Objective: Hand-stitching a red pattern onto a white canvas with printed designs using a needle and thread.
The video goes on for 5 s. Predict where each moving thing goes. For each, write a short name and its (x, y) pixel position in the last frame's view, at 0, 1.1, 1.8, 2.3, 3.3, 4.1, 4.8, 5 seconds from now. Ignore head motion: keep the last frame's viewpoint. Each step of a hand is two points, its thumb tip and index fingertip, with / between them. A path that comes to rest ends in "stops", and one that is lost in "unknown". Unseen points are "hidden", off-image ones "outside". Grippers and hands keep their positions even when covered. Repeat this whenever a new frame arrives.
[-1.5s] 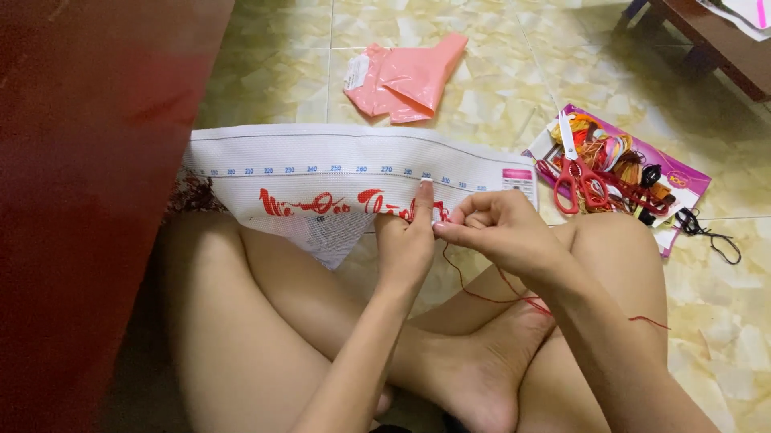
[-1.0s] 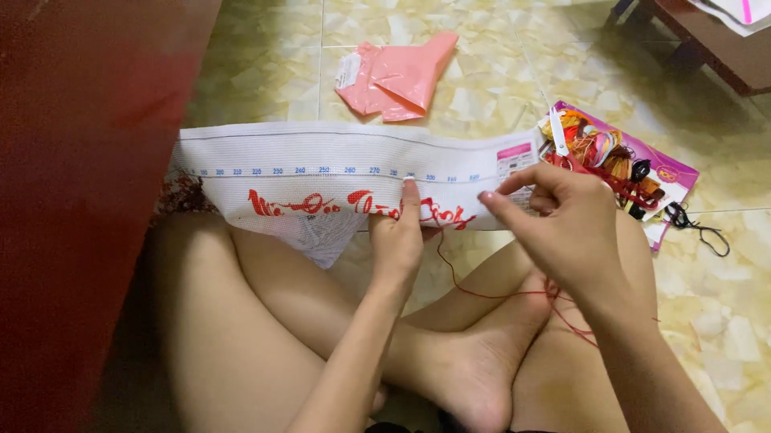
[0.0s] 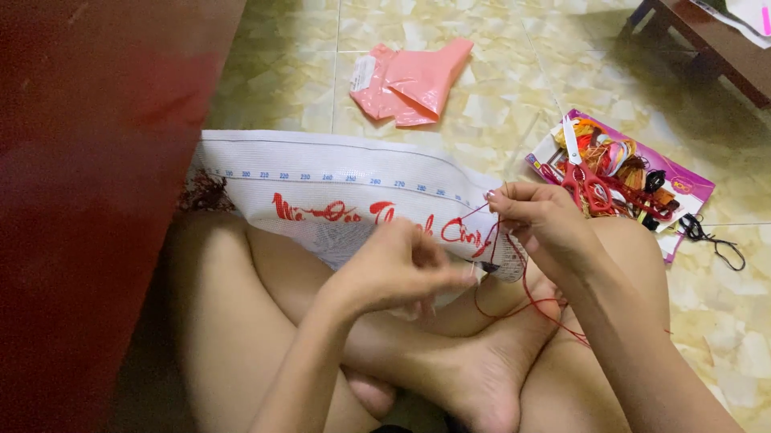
white printed cross-stitch canvas: (349, 196) (343, 224) stops
needle with red thread: (492, 223) (464, 215) (461, 221) (450, 228) stops
left hand: (465, 260)/(439, 281) (452, 253)/(436, 247) (436, 226)/(429, 237) (432, 227)/(426, 239) (430, 223)/(427, 238) (432, 226)/(430, 240) (436, 225)/(433, 241) (441, 239)/(434, 244)
right hand: (483, 192)/(489, 205) (464, 209)/(465, 215) (471, 217)/(468, 223) (458, 224)/(457, 236) (455, 225)/(454, 231) (455, 228)/(451, 236) (458, 234)/(454, 233) (457, 238)/(452, 231)

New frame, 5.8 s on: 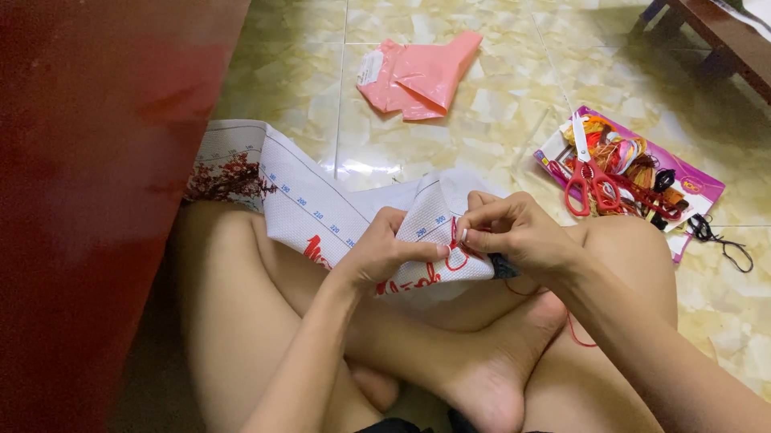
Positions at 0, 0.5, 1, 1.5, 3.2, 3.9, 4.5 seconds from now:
white printed cross-stitch canvas: (352, 220) (351, 221) (353, 220) (350, 220) (344, 167) (376, 180) (385, 215)
needle with red thread: (458, 237) (457, 237) (457, 222) (442, 225) (615, 293) (462, 240) (450, 242)
left hand: (448, 254)/(442, 243) (447, 253)/(442, 243) (445, 245)/(438, 237) (438, 236)/(429, 228) (344, 183)/(335, 186) (393, 194)/(381, 201) (427, 231)/(419, 222)
right hand: (460, 244)/(452, 239) (456, 242)/(449, 236) (463, 234)/(456, 226) (447, 231)/(441, 223) (718, 232)/(727, 227) (456, 248)/(459, 246) (451, 238)/(450, 229)

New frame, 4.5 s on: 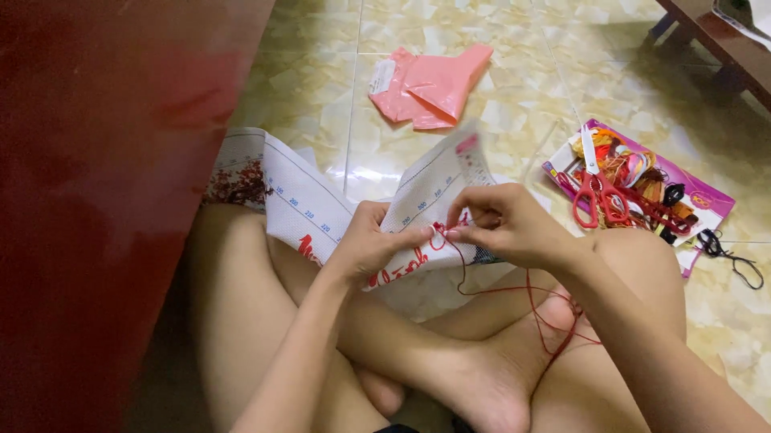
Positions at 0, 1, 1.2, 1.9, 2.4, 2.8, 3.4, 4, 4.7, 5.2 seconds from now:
white printed cross-stitch canvas: (392, 216) (398, 207) (399, 208) (396, 209) (397, 208) (403, 214) (400, 204) (407, 217) (410, 219) (410, 223)
left hand: (433, 233)/(425, 224) (435, 221)/(418, 213) (431, 221)/(417, 211) (434, 222)/(421, 214) (434, 225)/(423, 215) (437, 230)/(428, 222) (436, 207)/(430, 212) (454, 231)/(428, 218) (453, 240)/(438, 229) (445, 250)/(439, 235)
right hand: (456, 239)/(455, 231) (458, 251)/(458, 249) (473, 229)/(469, 210) (450, 195)/(453, 202) (448, 193)/(448, 210) (450, 205)/(451, 214) (451, 207)/(450, 218) (457, 223)/(456, 225) (459, 231)/(461, 232) (456, 237)/(456, 236)

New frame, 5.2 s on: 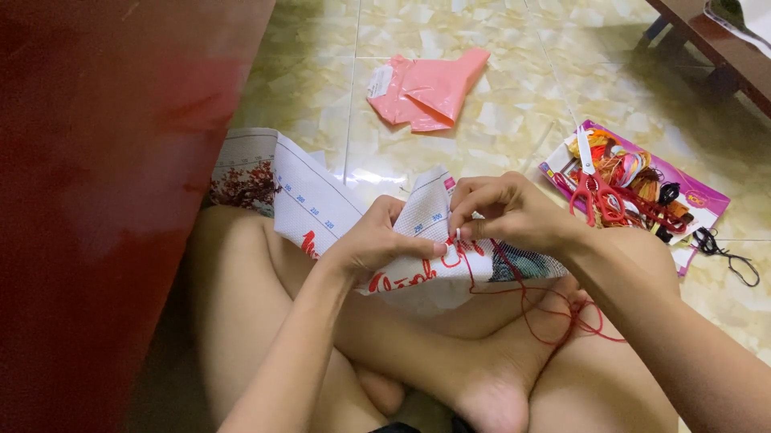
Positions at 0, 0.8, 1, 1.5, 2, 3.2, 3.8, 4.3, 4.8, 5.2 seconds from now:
left hand: (444, 249)/(438, 234) (437, 250)/(437, 239) (438, 249)/(436, 238) (455, 238)/(428, 224) (439, 227)/(429, 226) (437, 230)/(434, 235) (438, 250)/(435, 241) (439, 267)/(436, 250) stops
right hand: (456, 236)/(456, 235) (454, 240)/(452, 241) (456, 238)/(454, 237) (459, 230)/(455, 229) (462, 231)/(458, 226) (454, 234)/(457, 239) (448, 242)/(449, 242) (448, 250)/(446, 246) (447, 254)/(448, 251) (446, 253)/(449, 253)

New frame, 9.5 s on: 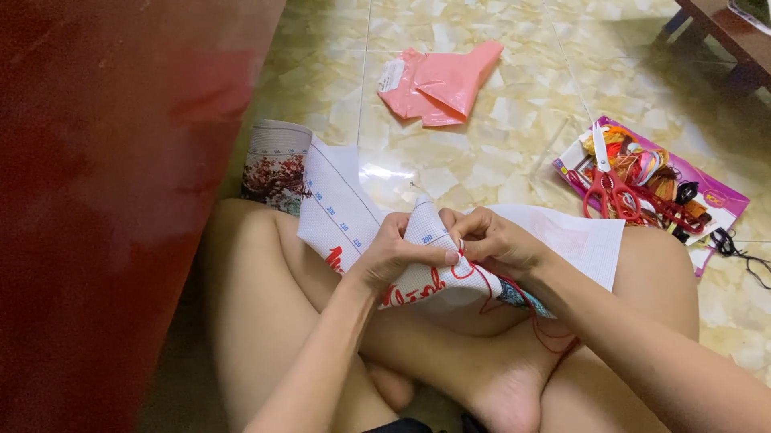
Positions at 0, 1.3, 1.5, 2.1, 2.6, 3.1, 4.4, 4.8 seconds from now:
white printed cross-stitch canvas: (422, 231) (422, 233) (421, 233) (421, 232) (418, 228) (416, 228) (418, 255) (418, 256)
left hand: (451, 264)/(439, 243) (455, 265)/(441, 242) (457, 265)/(442, 241) (446, 264)/(433, 240) (450, 256)/(435, 233) (443, 251)/(432, 231) (439, 234)/(428, 214) (440, 233)/(429, 212)
right hand: (458, 250)/(455, 249) (459, 252)/(455, 253) (460, 251)/(453, 251) (458, 247)/(451, 247) (456, 247)/(454, 244) (453, 247)/(450, 242) (475, 227)/(468, 218) (463, 237)/(457, 227)

